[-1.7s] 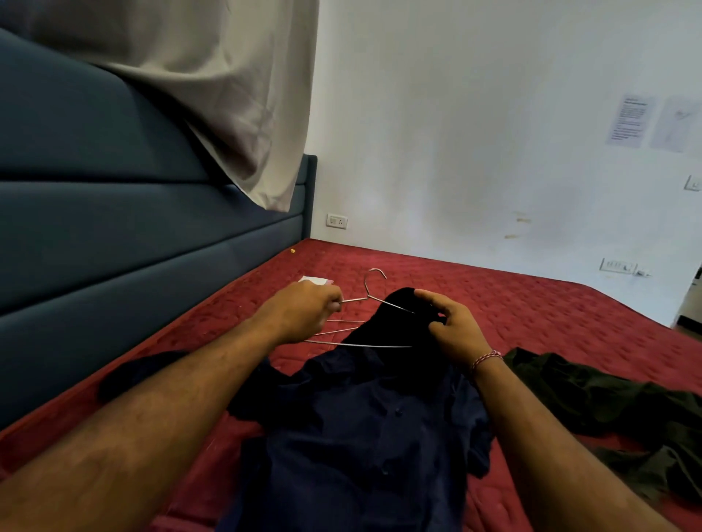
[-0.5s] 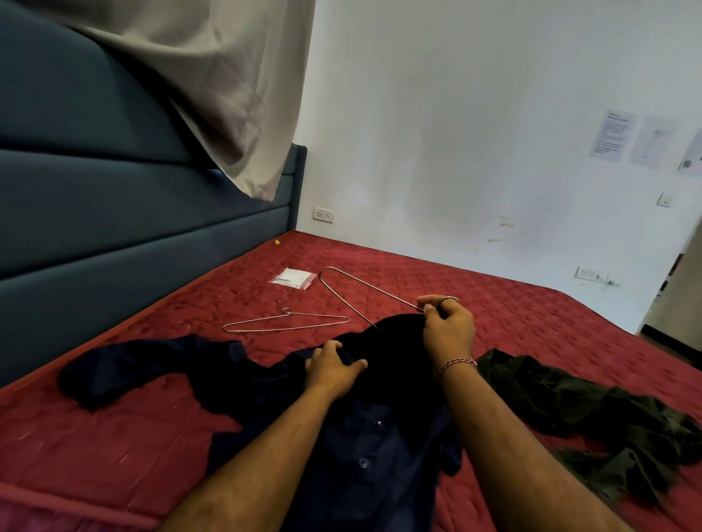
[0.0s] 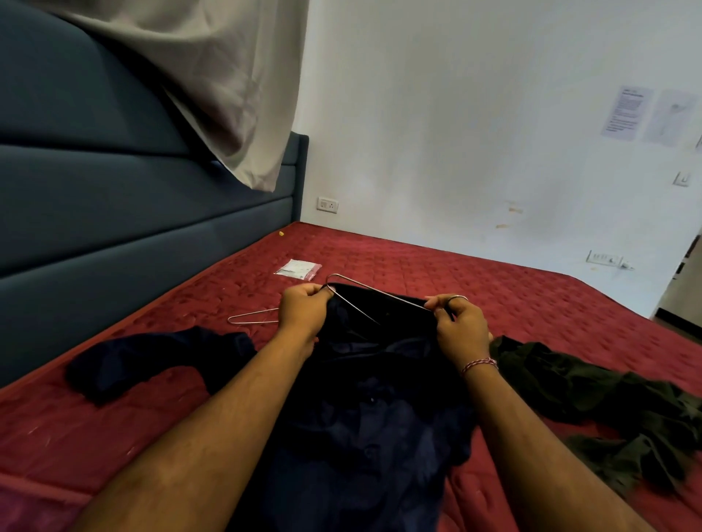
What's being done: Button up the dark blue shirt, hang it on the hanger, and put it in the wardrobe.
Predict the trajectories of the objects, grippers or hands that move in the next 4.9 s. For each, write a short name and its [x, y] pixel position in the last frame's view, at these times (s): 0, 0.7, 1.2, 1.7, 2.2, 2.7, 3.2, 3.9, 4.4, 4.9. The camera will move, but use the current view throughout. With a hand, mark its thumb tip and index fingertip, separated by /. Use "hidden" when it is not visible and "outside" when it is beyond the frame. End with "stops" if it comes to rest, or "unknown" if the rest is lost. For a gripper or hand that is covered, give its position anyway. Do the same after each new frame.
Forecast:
dark blue shirt: [367, 417] [350, 441] [351, 432] [353, 437] [355, 435] [356, 442] [355, 443] [345, 441] stops
metal wire hanger: [404, 309] [382, 333] [358, 351] [357, 363] [361, 361] [352, 362] stops
left hand: [331, 288]/[333, 299] [339, 300]/[352, 298] [342, 366]/[350, 350] [338, 362]/[335, 349] [355, 356]/[347, 362] [364, 380]/[363, 377] [359, 376]/[359, 376] [354, 380]/[356, 379] [348, 382]/[352, 387] [347, 375]/[347, 390]
right hand: [439, 312]/[424, 309] [395, 325]/[388, 314] [353, 354]/[359, 327] [375, 371]/[391, 366] [386, 376]/[390, 375] [369, 382]/[371, 378] [367, 381]/[368, 376] [358, 386]/[360, 377] [351, 383]/[354, 376] [351, 386]/[355, 377]

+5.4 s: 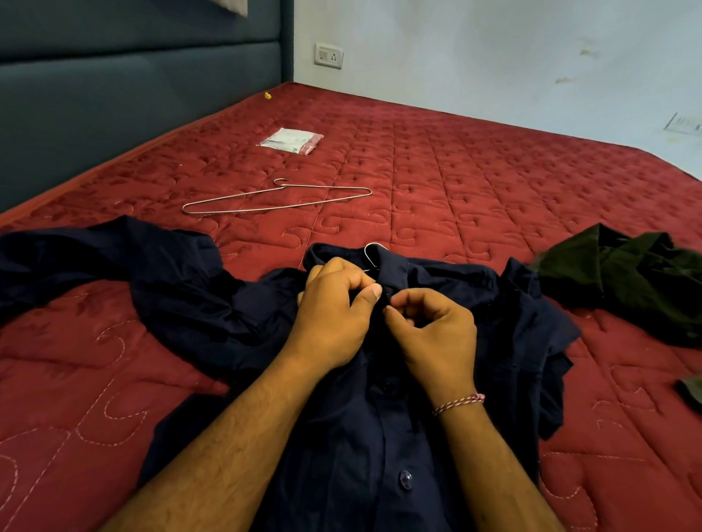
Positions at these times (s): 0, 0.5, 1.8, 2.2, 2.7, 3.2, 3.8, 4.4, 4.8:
dark blue shirt: [371, 395] [369, 395] [376, 391] [418, 230] hidden hidden hidden hidden hidden
metal wire hanger: [372, 268] [372, 268] [371, 264] outside hidden hidden hidden hidden hidden
left hand: [376, 286]/[377, 299] [372, 284]/[374, 298] [361, 277]/[360, 238] outside unknown
right hand: [386, 310]/[389, 305] [388, 300]/[388, 301] [374, 247]/[377, 248] outside unknown

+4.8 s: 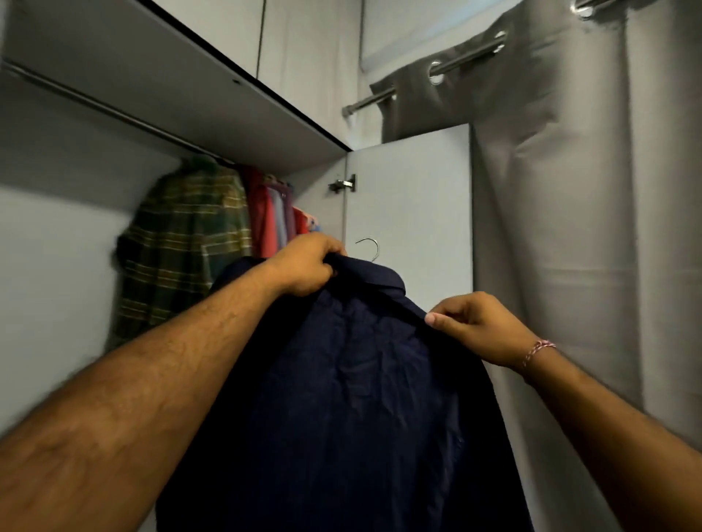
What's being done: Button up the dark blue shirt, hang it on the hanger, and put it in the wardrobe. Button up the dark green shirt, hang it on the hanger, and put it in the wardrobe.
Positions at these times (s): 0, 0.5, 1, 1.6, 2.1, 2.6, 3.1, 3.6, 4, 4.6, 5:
dark blue shirt: [346, 417] [224, 328] [205, 282] [180, 250] [188, 256] [205, 298] [205, 298] hidden hidden hidden hidden
metal wire hanger: [371, 263] [219, 202] [204, 180] [178, 162] [184, 166] hidden hidden hidden hidden hidden hidden
left hand: [319, 270]/[334, 271] [189, 222]/[199, 206] [207, 224]/[210, 190] [187, 187]/[183, 197] [188, 192]/[180, 200] [236, 245]/[240, 219] [367, 445]/[368, 402] unknown
right hand: [421, 315]/[424, 329] [289, 231]/[286, 230] [237, 203]/[233, 191] [202, 179]/[202, 171] [212, 177]/[214, 174] [249, 246]/[256, 218] [380, 449]/[388, 407] unknown

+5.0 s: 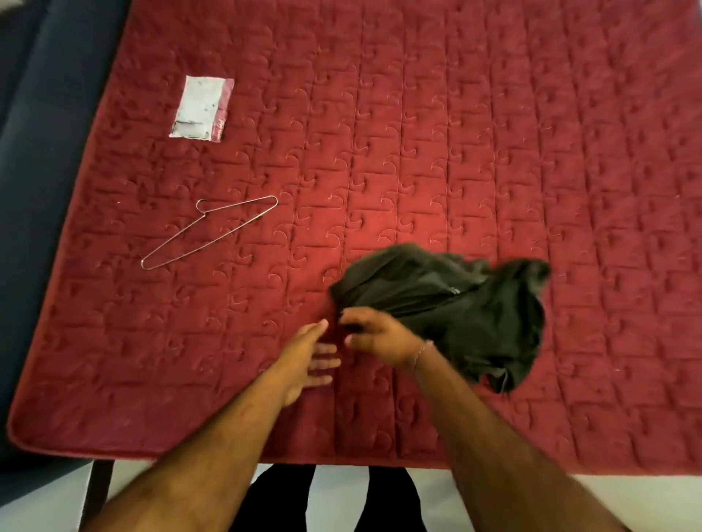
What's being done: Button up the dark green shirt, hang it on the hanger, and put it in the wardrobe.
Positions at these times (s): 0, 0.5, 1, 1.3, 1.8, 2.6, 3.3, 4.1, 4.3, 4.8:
dark green shirt: [455, 307] [343, 315] [213, 349] [186, 385] [225, 342] [225, 326] [278, 336] [233, 341] [210, 277] outside
left hand: [332, 326]/[335, 331] [260, 339]/[271, 322] [120, 348]/[128, 307] [148, 309]/[140, 230] [78, 266]/[78, 267] outside outside [70, 184]/[61, 160] outside unknown
right hand: [343, 348]/[337, 331] [368, 301]/[374, 275] [257, 292]/[252, 296] [128, 264]/[125, 265] [319, 255]/[329, 239] [423, 219]/[467, 233] [450, 229]/[457, 238] [325, 214]/[320, 217] [351, 49]/[345, 72] outside

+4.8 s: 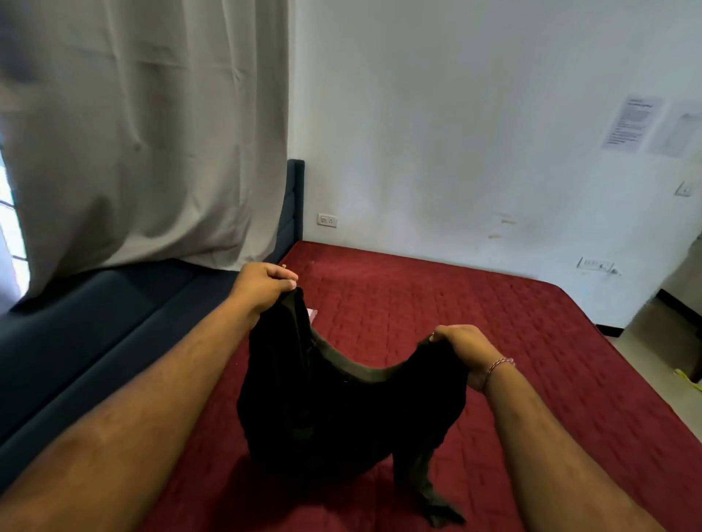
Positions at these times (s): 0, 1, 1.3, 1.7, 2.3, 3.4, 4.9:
dark green shirt: [346, 411] [331, 507] [330, 508] [329, 520] [327, 518] [328, 522] [322, 527]
left hand: [293, 285]/[296, 279] [320, 442]/[322, 443] [324, 468]/[325, 471] [331, 481]/[331, 482] [329, 483]/[329, 485] [329, 484]/[330, 484] [309, 480]/[311, 475]
right hand: [433, 343]/[432, 347] [346, 462]/[347, 469] [339, 476]/[341, 478] [336, 483]/[339, 481] [334, 487]/[335, 484] [331, 487]/[333, 484] [337, 496]/[337, 494]

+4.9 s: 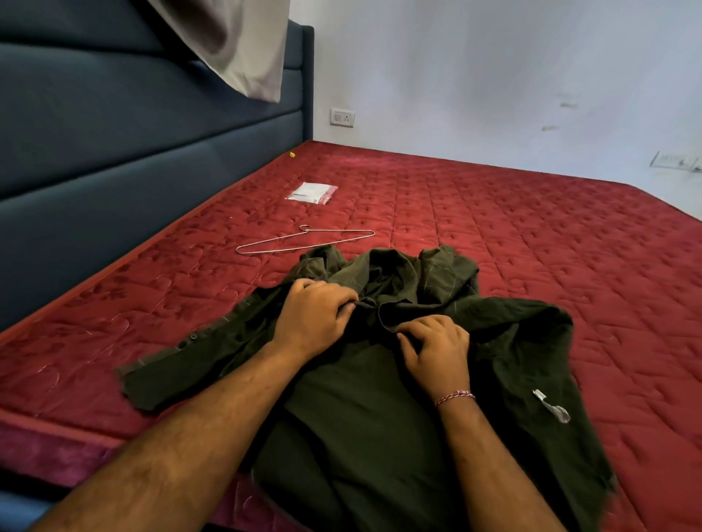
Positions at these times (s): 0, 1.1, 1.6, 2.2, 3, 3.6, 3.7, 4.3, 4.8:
dark green shirt: [378, 378] [390, 387] [392, 392] [388, 380] [383, 382] [384, 381] [385, 376] [386, 383] [383, 386]
left hand: [353, 303]/[354, 301] [351, 389]/[361, 378] [374, 413]/[368, 412] [369, 350]/[368, 353] [367, 342]/[366, 340] [366, 326]/[371, 327] [368, 323]/[371, 326] [370, 337]/[377, 343] [368, 339]/[372, 340]
right hand: [400, 336]/[398, 333] [406, 409]/[411, 417] [408, 419]/[412, 425] [388, 353]/[392, 355] [378, 347]/[380, 342] [382, 334]/[378, 323] [381, 327]/[378, 320] [377, 347]/[379, 341] [375, 347]/[375, 344]

